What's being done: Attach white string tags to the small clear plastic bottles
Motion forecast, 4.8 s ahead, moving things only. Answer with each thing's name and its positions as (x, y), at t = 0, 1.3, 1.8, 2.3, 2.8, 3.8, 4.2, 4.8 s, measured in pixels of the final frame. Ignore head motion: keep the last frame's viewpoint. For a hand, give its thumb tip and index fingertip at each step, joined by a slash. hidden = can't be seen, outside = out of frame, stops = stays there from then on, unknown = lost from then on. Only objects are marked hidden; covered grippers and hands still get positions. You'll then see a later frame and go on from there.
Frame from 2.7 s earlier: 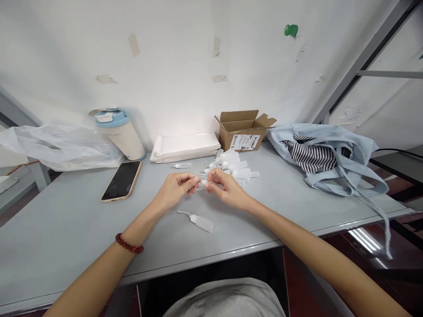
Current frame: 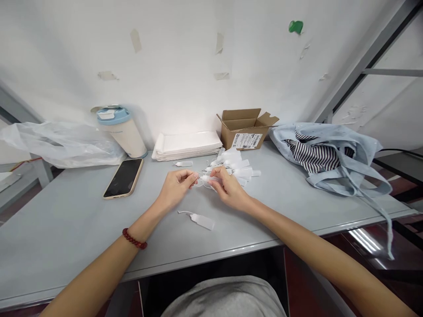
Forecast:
white string tag: (206, 180) (185, 169) (184, 172) hidden hidden hidden hidden hidden
white string tag: (184, 164) (184, 164) (185, 166) hidden hidden (159, 177) stops
white string tag: (203, 221) (203, 221) (203, 210) (208, 189) (211, 180) stops
left hand: (201, 173)/(197, 184) (179, 164)/(179, 161) (187, 173)/(186, 170) (179, 173)/(176, 173) (196, 173)/(195, 180) (199, 176)/(199, 173) (199, 176)/(199, 176) (200, 176)/(201, 177)
right hand: (211, 181)/(211, 178) (193, 223)/(193, 205) (200, 216)/(196, 207) (205, 193)/(204, 190) (209, 183)/(207, 179) (210, 178)/(207, 179) (210, 178)/(207, 180) (208, 179)/(206, 182)

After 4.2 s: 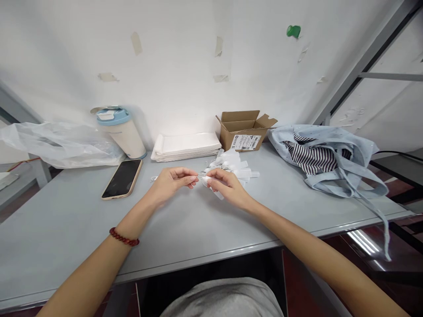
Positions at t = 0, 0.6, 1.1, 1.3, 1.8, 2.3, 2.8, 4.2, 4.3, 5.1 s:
white string tag: (212, 185) (211, 184) (211, 185) (211, 185) (210, 183) (209, 184) (209, 184) (166, 176) stops
left hand: (198, 177)/(198, 177) (199, 177)/(199, 178) (202, 179)/(202, 182) (203, 180)/(203, 183) (199, 178)/(198, 175) (201, 179)/(199, 185) (202, 182)/(201, 190) (154, 169)/(149, 178) (163, 169)/(160, 178) (194, 179)/(196, 177)
right hand: (208, 179)/(205, 181) (206, 180)/(205, 183) (207, 181)/(206, 187) (207, 181)/(206, 187) (206, 177)/(206, 183) (207, 180)/(206, 188) (206, 183)/(206, 190) (206, 196)/(217, 193) (207, 197)/(216, 195) (208, 187)/(218, 193)

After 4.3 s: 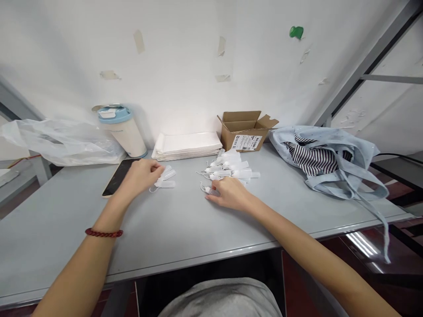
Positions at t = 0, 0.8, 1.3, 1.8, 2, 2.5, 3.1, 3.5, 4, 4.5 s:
left hand: (164, 168)/(160, 177) (195, 179)/(197, 177) (198, 179)/(197, 181) (201, 179)/(201, 182) (201, 179)/(201, 182) (202, 178)/(200, 183) stops
right hand: (207, 197)/(216, 194) (209, 187)/(219, 193) stops

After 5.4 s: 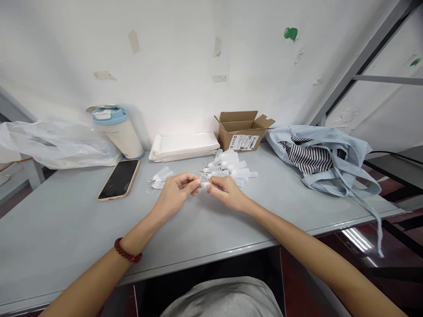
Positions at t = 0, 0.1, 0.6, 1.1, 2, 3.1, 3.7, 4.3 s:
white string tag: (208, 186) (207, 184) (206, 188) (204, 192) (164, 174) hidden hidden hidden
left hand: (203, 181)/(201, 185) (198, 175)/(199, 181) (201, 184)/(200, 191) (198, 191)/(195, 200) (158, 177)/(148, 187) (188, 177)/(188, 175) (195, 181)/(194, 175) (198, 184)/(197, 191)
right hand: (206, 186)/(218, 193) (205, 184)/(215, 194) (205, 186)/(215, 196) (202, 192)/(210, 202) (217, 176)/(214, 174) (213, 171)/(208, 175) (210, 172)/(208, 178) (210, 170)/(214, 182)

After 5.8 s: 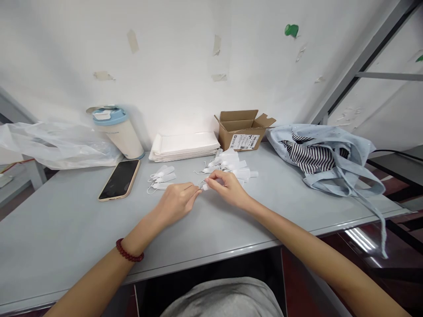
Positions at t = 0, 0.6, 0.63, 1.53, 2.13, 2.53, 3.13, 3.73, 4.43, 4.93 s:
white string tag: (208, 185) (211, 182) (212, 181) (211, 183) (167, 174) (166, 174) hidden hidden hidden hidden
left hand: (199, 191)/(198, 197) (201, 187)/(201, 191) (201, 187)/(201, 189) (198, 187)/(201, 190) (157, 176)/(154, 182) (151, 173)/(150, 179) (196, 189)/(193, 193) (195, 183)/(195, 189) stops
right hand: (207, 179)/(209, 187) (209, 173)/(214, 183) (210, 172)/(215, 182) (209, 174)/(213, 184) (214, 181)/(206, 175) (218, 180)/(207, 177) (210, 180)/(204, 174) (208, 182)/(202, 173) stops

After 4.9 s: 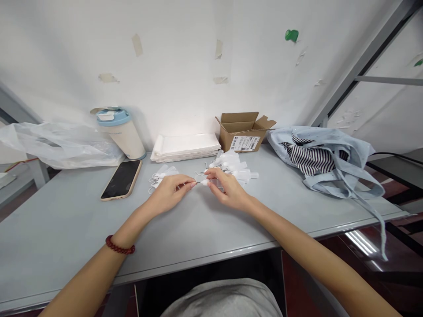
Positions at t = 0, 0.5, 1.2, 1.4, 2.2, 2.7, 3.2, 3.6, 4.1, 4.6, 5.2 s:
white string tag: (208, 182) (208, 183) (210, 187) (211, 187) (213, 179) (212, 184) (211, 179) (166, 164) (169, 166) stops
white string tag: hidden hidden hidden hidden hidden hidden hidden hidden (227, 186) (226, 185) (218, 183)
left hand: (196, 183)/(197, 189) (196, 183)/(197, 190) (198, 189)/(199, 197) (199, 190)/(200, 198) (197, 183)/(199, 183) (198, 186)/(199, 193) (194, 179)/(195, 182) (151, 166)/(154, 170) (158, 168)/(162, 165) (177, 174)/(182, 170) (197, 182)/(200, 173)
right hand: (210, 184)/(205, 175) (210, 184)/(205, 176) (212, 188)/(206, 180) (212, 188)/(206, 180) (207, 183)/(208, 180) (206, 188)/(208, 186) (205, 185)/(207, 176) (214, 173)/(215, 172) (224, 175)/(231, 182) (227, 188)/(228, 189) (217, 187)/(218, 189)

